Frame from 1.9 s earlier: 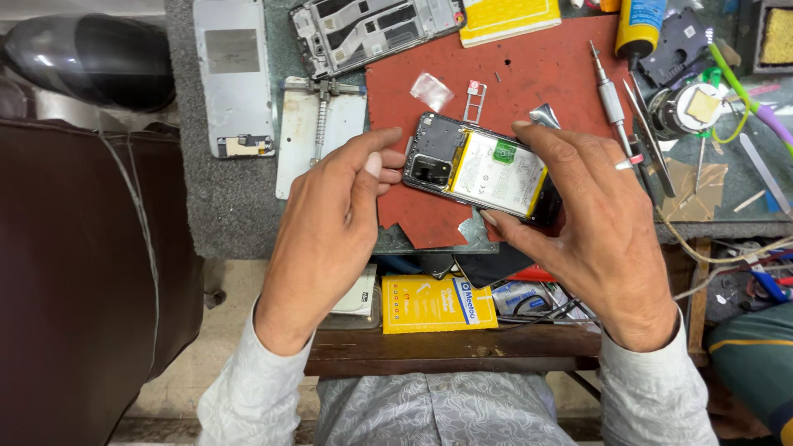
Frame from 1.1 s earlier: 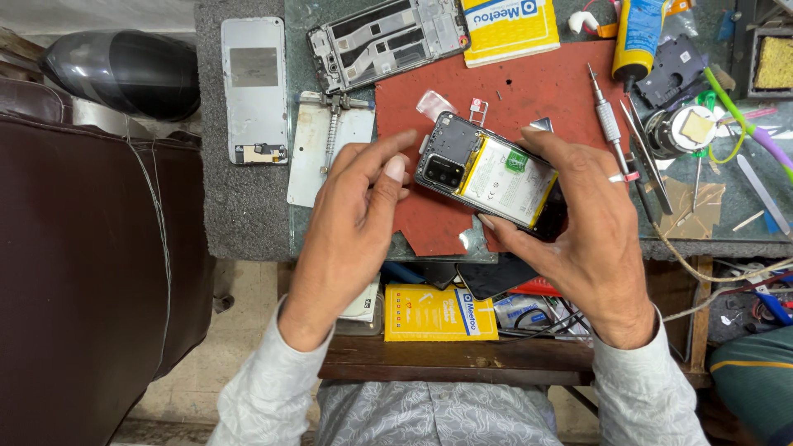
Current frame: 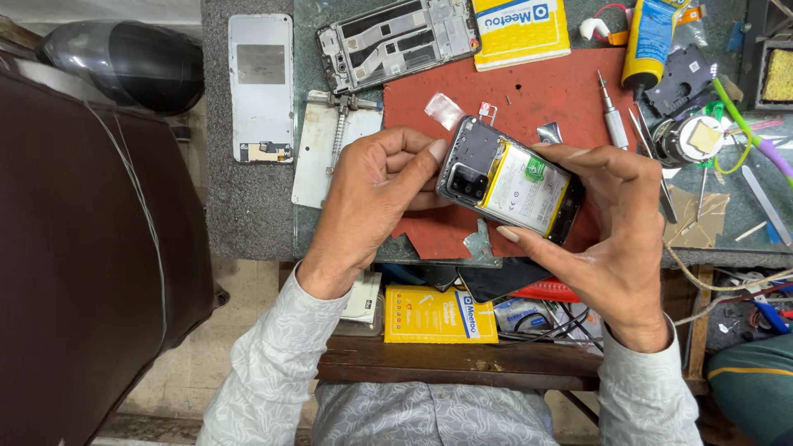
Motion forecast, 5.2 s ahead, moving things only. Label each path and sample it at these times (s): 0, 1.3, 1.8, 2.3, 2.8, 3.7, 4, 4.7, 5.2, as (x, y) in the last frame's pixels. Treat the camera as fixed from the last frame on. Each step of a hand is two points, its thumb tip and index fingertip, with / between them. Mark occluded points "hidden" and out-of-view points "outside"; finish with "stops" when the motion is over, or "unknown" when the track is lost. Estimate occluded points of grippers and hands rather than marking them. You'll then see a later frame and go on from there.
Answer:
opened smartphone with exposed battery: (511, 182) (520, 178) (517, 175) (531, 176) (536, 176) (531, 169) (533, 170) (536, 167) (522, 168)
left hand: (433, 149)/(444, 157) (475, 189)/(473, 150) (478, 186)/(478, 154) (485, 189)/(488, 156) (489, 185)/(491, 155) (501, 193)/(487, 128) (479, 179)/(482, 134) (474, 177)/(478, 127) (496, 173)/(470, 134)
right hand: (506, 229)/(583, 157) (501, 212)/(526, 169) (508, 191)/(525, 155) (508, 183)/(513, 118) (508, 180)/(519, 122) (525, 173)/(511, 95) (519, 169)/(506, 104) (548, 159)/(538, 94) (507, 206)/(540, 99)

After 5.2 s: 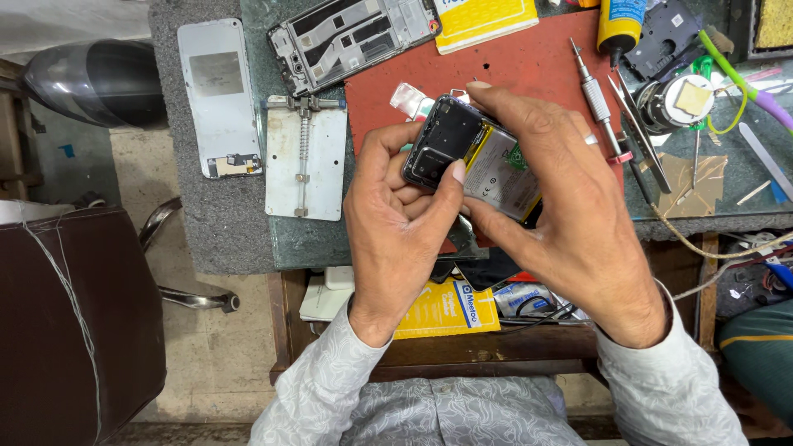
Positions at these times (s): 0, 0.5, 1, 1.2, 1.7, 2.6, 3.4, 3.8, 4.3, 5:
opened smartphone with exposed battery: (478, 162) (481, 164) (472, 165) (480, 168) (471, 178) (469, 175) (468, 178) (464, 179) (471, 169) (474, 167)
red rotary tool with thin metal shaft: (523, 276) (523, 276) (523, 276) (523, 276) (523, 276) (546, 287) outside (603, 349) (587, 281) (576, 262)
left hand: (455, 169)/(424, 131) (434, 168)/(419, 125) (377, 169)/(376, 130) (454, 193)/(435, 111) (457, 229)/(460, 133) (447, 224)/(438, 129) (449, 227)/(454, 135) (452, 231)/(442, 140) (451, 221)/(452, 132) (459, 219)/(454, 129)
right hand: (468, 204)/(480, 88) (490, 225)/(532, 97) (473, 217)/(520, 117) (486, 221)/(540, 126) (576, 290)/(574, 264) (557, 296)/(554, 254) (747, 404)/(732, 334) (615, 322)/(570, 281) (561, 272)/(562, 247) (552, 271)/(561, 253)

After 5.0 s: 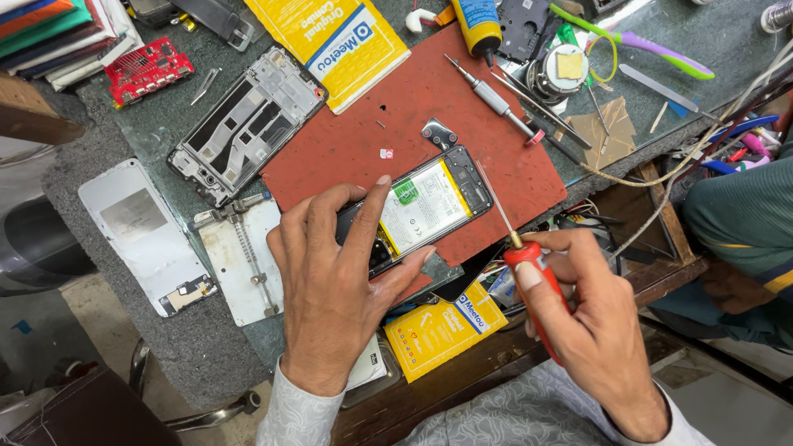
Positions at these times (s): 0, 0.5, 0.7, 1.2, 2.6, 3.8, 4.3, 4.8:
red rotary tool with thin metal shaft: (535, 285) (534, 290) (535, 294) (552, 293) (588, 277) (529, 255) (549, 268) (494, 350)
left hand: (425, 259)/(382, 185) (427, 260)/(384, 187) (455, 249)/(431, 170) (446, 239)/(498, 186) (456, 238)/(505, 188) (458, 240)/(498, 184) (457, 240)/(502, 186) (406, 289)/(348, 210)
right hand: (528, 268)/(529, 245) (523, 272)/(527, 247) (521, 271)/(525, 248) (522, 272)/(526, 249) (529, 264)/(541, 235) (520, 259)/(527, 234) (520, 264)/(526, 236) (530, 299)/(535, 256)

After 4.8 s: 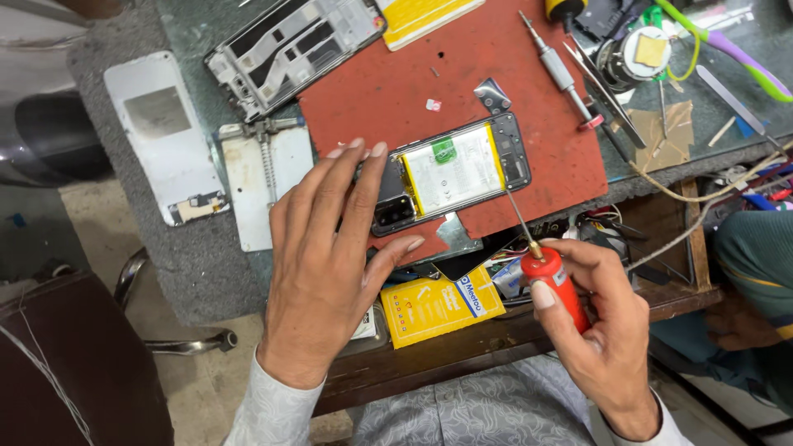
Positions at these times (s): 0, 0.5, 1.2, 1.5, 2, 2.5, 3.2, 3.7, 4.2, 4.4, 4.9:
opened smartphone with exposed battery: (444, 173) (444, 174) (450, 195) (447, 189) (446, 190) (447, 192) (450, 192) (453, 192) (416, 176) (420, 167) (416, 172)
red rotary tool with thin metal shaft: (554, 287) (586, 285) (578, 262) (570, 255) (567, 253) (569, 252) (547, 270) (543, 271) (586, 262) (577, 260) (568, 255)
left hand: (418, 245)/(379, 145) (417, 240)/(380, 154) (434, 216)/(411, 192) (434, 212)/(408, 188) (434, 211)/(409, 191) (434, 213)/(411, 192) (434, 212)/(408, 194) (430, 214)/(407, 195) (407, 163)/(379, 152) (405, 151)/(369, 137) (370, 195)/(341, 96)
right hand: (540, 285)/(556, 243) (576, 284)/(591, 243) (565, 257)/(581, 219) (555, 250)/(572, 212) (552, 244)/(568, 211) (553, 246)/(572, 208) (525, 265)/(541, 224) (531, 267)/(546, 224) (578, 257)/(591, 213) (567, 257)/(577, 215) (560, 252)/(568, 212)

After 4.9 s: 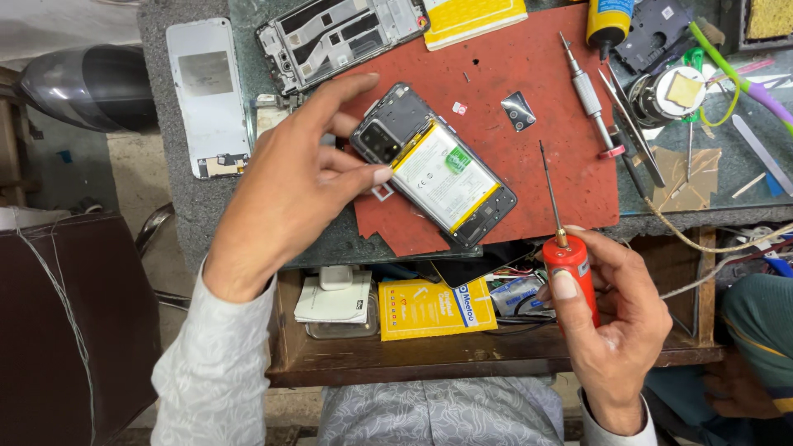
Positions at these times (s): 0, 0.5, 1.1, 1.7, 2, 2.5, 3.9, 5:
red rotary tool with thin metal shaft: (569, 278) (576, 284) (536, 300) (472, 350) (462, 344) (407, 357) (496, 181) (526, 217)
silver SIM card tray: (382, 188) (484, 111) (516, 77) stops
left hand: (384, 179)/(375, 81) (476, 85)/(513, 12) (483, 217)/(484, 211) (113, 225)/(106, 251) (95, 273)/(101, 285) (310, 296)/(310, 294) (433, 185)/(440, 118) (447, 206)/(460, 137)
right hand: (561, 273)/(576, 235) (564, 278)/(581, 241) (507, 299)/(539, 250) (441, 350)/(462, 299) (436, 347)/(452, 296) (388, 369)/(389, 313) (471, 188)/(486, 134) (497, 221)/(519, 166)

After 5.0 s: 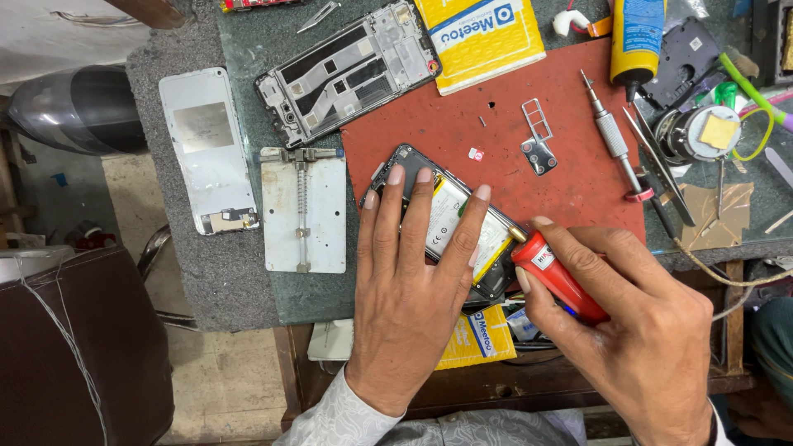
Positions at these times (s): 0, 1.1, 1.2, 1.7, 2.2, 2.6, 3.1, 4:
red rotary tool with thin metal shaft: (558, 278) (586, 302) (585, 303) (593, 310) (601, 318) (609, 320) (621, 327) (556, 390)
left hand: (468, 258)/(482, 194) (519, 289)/(521, 229) (518, 288)/(523, 229) (517, 287)/(526, 232) (512, 288)/(528, 235) (512, 291)/(533, 238) (507, 294)/(537, 240) (464, 324)/(459, 315)
right hand: (525, 279)/(546, 222) (556, 301)/(575, 250) (558, 302)/(577, 251) (564, 309)/(582, 258) (574, 315)/(594, 267) (582, 319)/(603, 270) (592, 324)/(613, 277) (529, 398)/(547, 341)

